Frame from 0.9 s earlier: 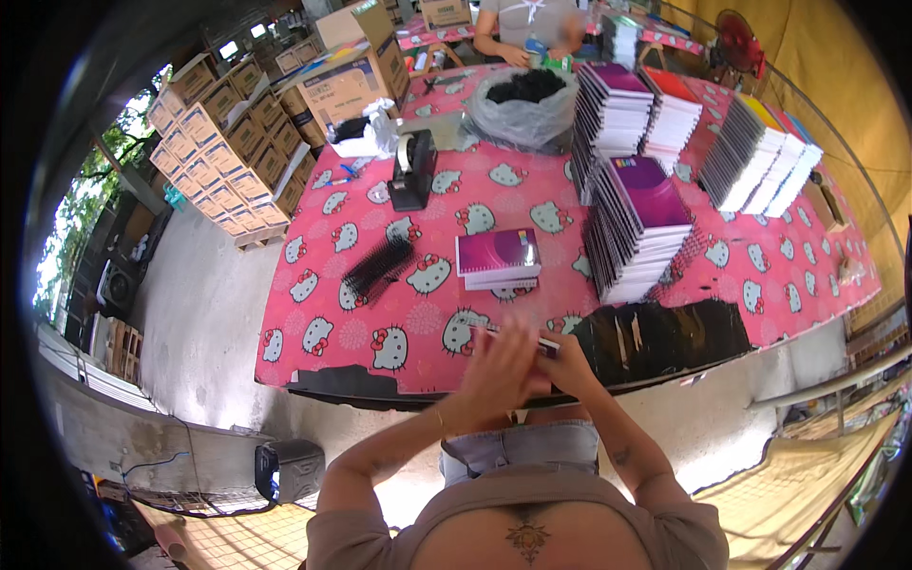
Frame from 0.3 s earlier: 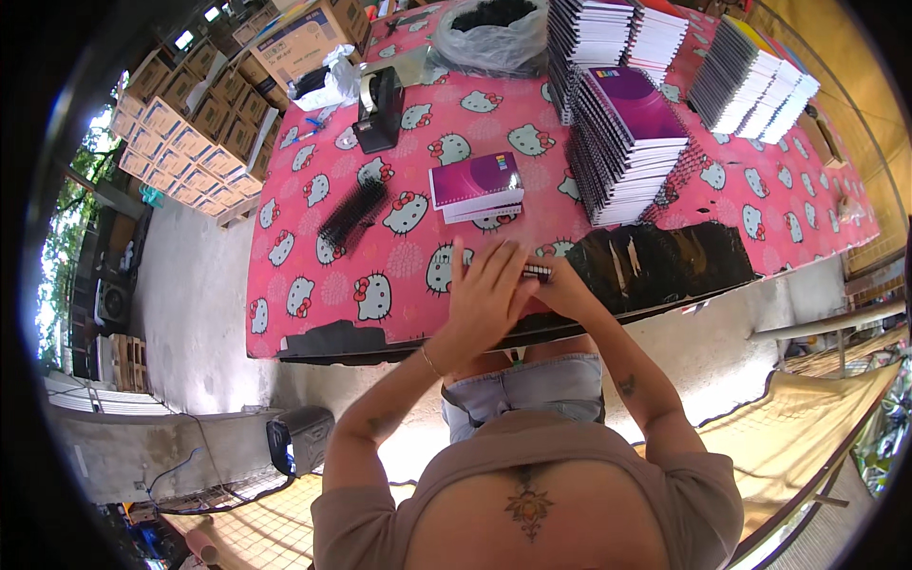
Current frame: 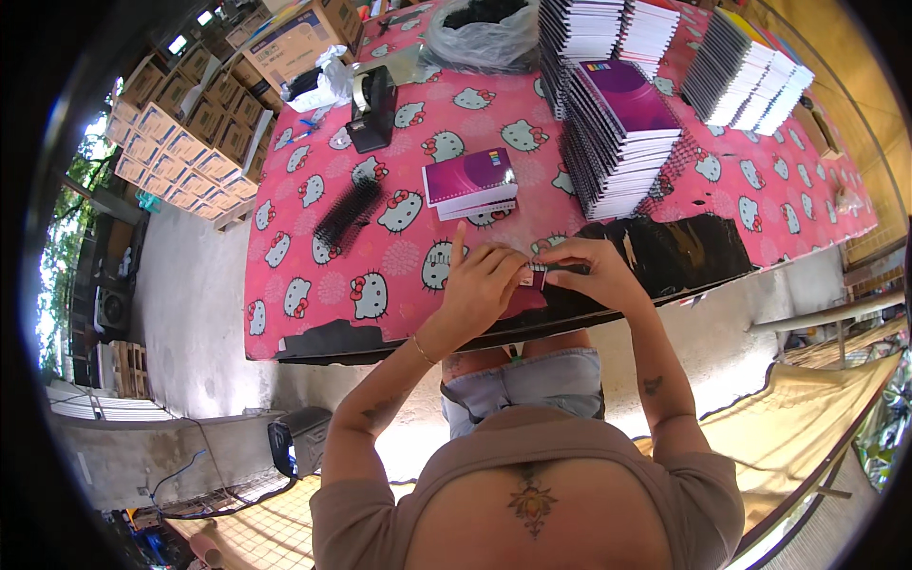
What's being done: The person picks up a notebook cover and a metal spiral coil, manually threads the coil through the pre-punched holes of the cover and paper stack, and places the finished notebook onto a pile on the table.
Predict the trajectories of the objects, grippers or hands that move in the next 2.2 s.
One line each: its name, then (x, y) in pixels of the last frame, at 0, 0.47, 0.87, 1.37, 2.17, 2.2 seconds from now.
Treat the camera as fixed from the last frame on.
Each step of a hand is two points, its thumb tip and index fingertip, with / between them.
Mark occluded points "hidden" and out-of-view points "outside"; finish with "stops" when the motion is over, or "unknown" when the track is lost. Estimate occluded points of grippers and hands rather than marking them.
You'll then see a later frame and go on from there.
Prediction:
purple spiral notebook: (516, 284) (518, 287) (586, 118) (632, 97) stops
purple unbound notebook: (467, 177) (467, 177) (467, 177) (467, 177) (504, 278) (504, 278)
left hand: (525, 273)/(523, 260) (525, 277)/(522, 266) (541, 157)/(561, 122) (596, 114)/(616, 97) (495, 271)/(484, 241) (489, 267)/(480, 238)
right hand: (551, 271)/(542, 257) (549, 277)/(551, 265) (668, 178)/(702, 140) (700, 128)/(685, 109) (523, 272)/(527, 256) (525, 270)/(529, 255)

